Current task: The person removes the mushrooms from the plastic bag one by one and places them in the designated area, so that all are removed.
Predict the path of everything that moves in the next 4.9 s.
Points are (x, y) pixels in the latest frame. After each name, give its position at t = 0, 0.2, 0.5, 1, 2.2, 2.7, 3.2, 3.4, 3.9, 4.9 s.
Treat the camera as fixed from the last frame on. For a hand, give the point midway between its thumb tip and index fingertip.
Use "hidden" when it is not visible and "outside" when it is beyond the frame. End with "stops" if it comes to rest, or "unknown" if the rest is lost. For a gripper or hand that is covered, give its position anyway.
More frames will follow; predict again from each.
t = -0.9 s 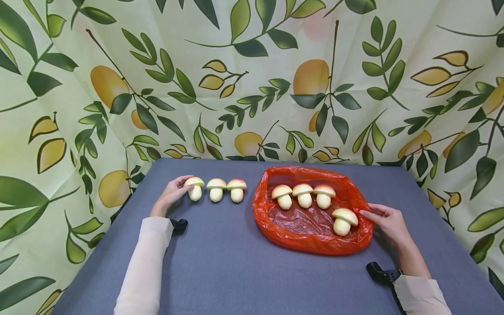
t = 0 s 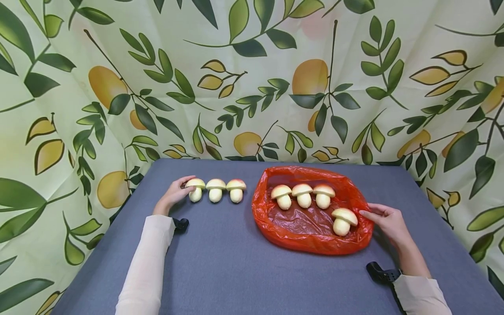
left hand: (195, 183) (195, 182) (195, 182) (194, 182) (193, 180) (194, 175) (208, 176) (214, 178) (230, 184) (266, 194)

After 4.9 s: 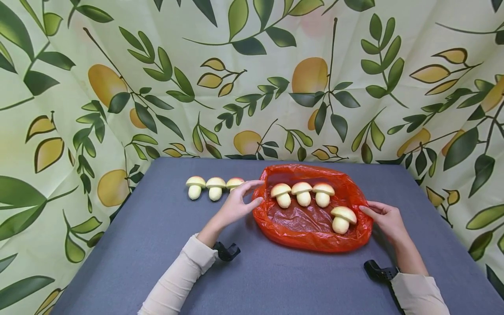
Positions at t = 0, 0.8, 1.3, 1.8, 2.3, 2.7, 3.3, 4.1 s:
left hand: (266, 192) (301, 208) (322, 213) (338, 220) (344, 212) (345, 213) (345, 215) (341, 214)

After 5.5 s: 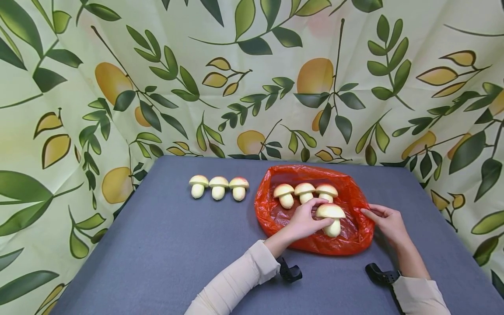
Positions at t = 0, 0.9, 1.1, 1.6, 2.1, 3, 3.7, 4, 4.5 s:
toy mushroom with reddish cap: (331, 219) (314, 218) (310, 220) (295, 223) (279, 220) (256, 221) (243, 217) (239, 215) (237, 214)
left hand: (335, 213) (317, 212) (312, 213) (297, 217) (281, 214) (258, 216) (243, 211) (240, 209) (238, 208)

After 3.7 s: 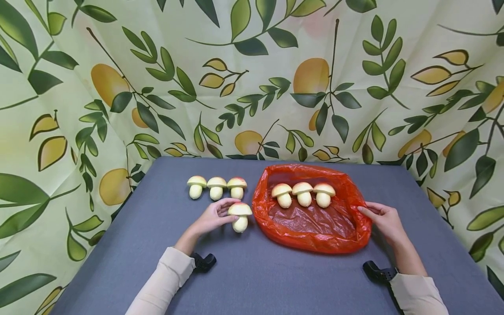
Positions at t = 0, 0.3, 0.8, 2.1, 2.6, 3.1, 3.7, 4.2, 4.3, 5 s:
left hand: (241, 211) (238, 209) (236, 208) (233, 203) (231, 198) (238, 196) (257, 196) (270, 198) (273, 199) (289, 199)

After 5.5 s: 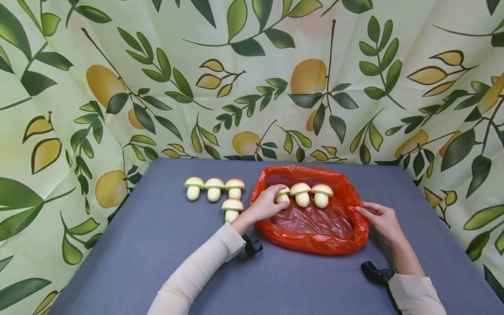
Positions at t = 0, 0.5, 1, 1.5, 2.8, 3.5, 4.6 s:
toy mushroom with reddish cap: (282, 195) (283, 196) (286, 205) (286, 204) (288, 203) (287, 201) (277, 200)
left hand: (291, 196) (289, 192) (291, 197) (292, 198) (292, 196) (292, 194) (281, 193)

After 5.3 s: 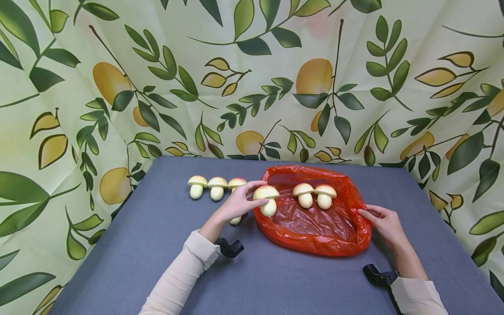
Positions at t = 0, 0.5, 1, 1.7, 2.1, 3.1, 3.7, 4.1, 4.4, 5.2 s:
toy mushroom with reddish cap: (267, 199) (259, 200) (255, 201) (248, 202) (242, 203) (228, 206) (221, 206) (216, 208) (214, 209) (211, 210)
left hand: (270, 192) (262, 193) (258, 194) (250, 196) (245, 197) (231, 200) (223, 200) (218, 202) (217, 203) (214, 205)

